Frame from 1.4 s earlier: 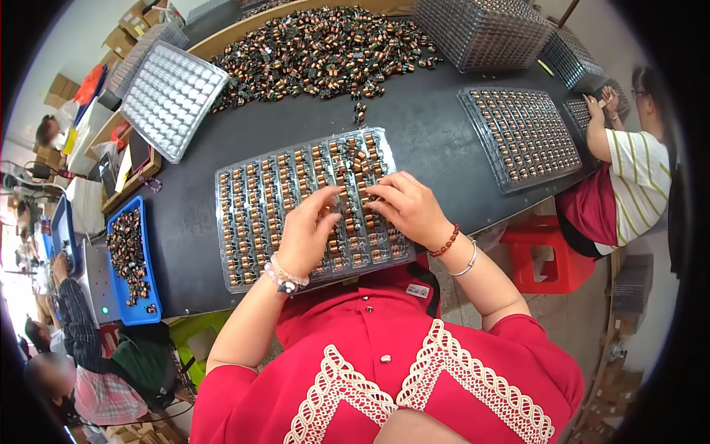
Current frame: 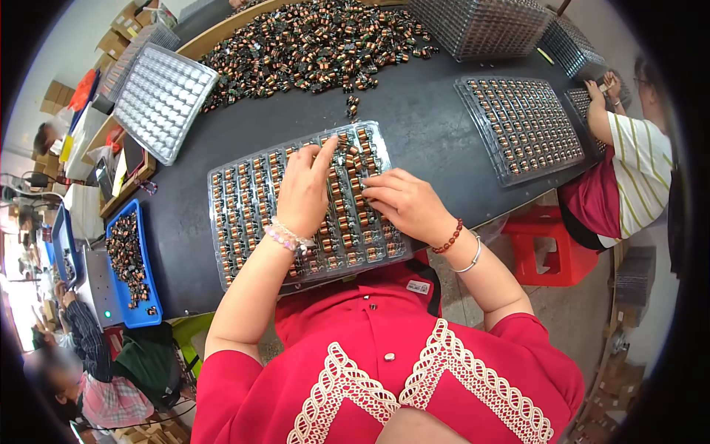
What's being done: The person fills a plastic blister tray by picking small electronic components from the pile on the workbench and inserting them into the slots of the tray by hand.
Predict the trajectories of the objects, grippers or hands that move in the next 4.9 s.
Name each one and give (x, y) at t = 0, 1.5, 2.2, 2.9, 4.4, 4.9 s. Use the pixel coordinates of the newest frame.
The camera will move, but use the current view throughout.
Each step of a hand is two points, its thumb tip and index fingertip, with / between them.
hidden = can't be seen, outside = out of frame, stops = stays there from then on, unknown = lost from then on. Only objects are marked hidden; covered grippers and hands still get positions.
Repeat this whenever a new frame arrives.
left hand: (325, 170)/(335, 139) (368, 238)/(371, 231) (368, 239)/(370, 232) (367, 246)/(370, 236) (368, 240)/(372, 229) (389, 233)/(387, 221)
right hand: (375, 201)/(369, 191) (395, 234)/(392, 225) (394, 228)/(400, 222) (394, 214)/(390, 207) (395, 218)/(403, 221) (403, 209)/(401, 206)

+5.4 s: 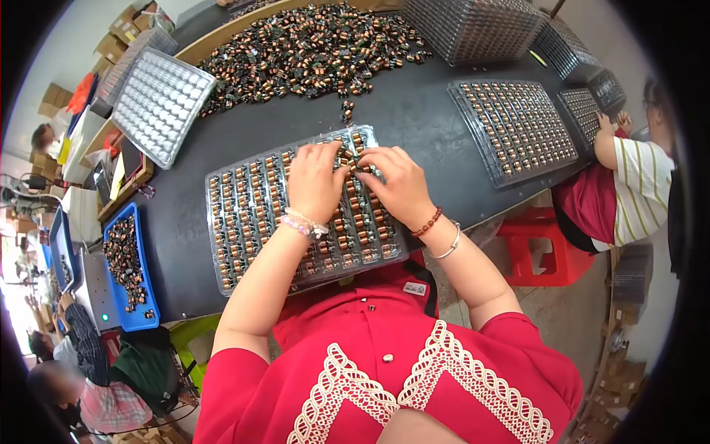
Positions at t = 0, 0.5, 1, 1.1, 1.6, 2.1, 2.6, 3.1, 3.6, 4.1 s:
small copper coil component: hidden (335, 173) (336, 189) (336, 196) (333, 205) (301, 222) (293, 264) hidden hidden hidden
small copper coil component: hidden hidden (339, 142) (339, 142) (339, 142) (339, 142) (339, 142) (334, 147) (327, 151) (321, 157)
left hand: (344, 167)/(338, 144) (333, 179)/(335, 164) (333, 194)/(336, 186) (333, 198)/(334, 192) (329, 209)/(328, 200) (296, 221)/(293, 214) (302, 269)/(299, 262) (304, 224)/(301, 212) (343, 141)/(335, 125) (322, 167)/(322, 139)
right hand: (364, 175)/(366, 162) (364, 173)/(365, 166) (394, 255)/(393, 249) (394, 256)/(393, 249) (395, 258)/(393, 250) (346, 166)/(343, 150) (353, 191)/(338, 184) (356, 207)/(351, 196) (354, 201)/(351, 193) (378, 224)/(375, 213)

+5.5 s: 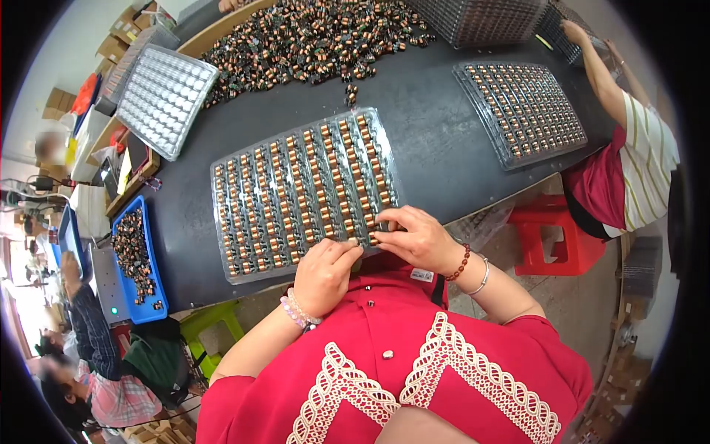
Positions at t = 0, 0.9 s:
small copper coil component: (351, 100) (324, 114)
left hand: (347, 258)/(359, 244) (320, 114)/(322, 105)
right hand: (385, 245)/(381, 233) (403, 206)/(401, 194)

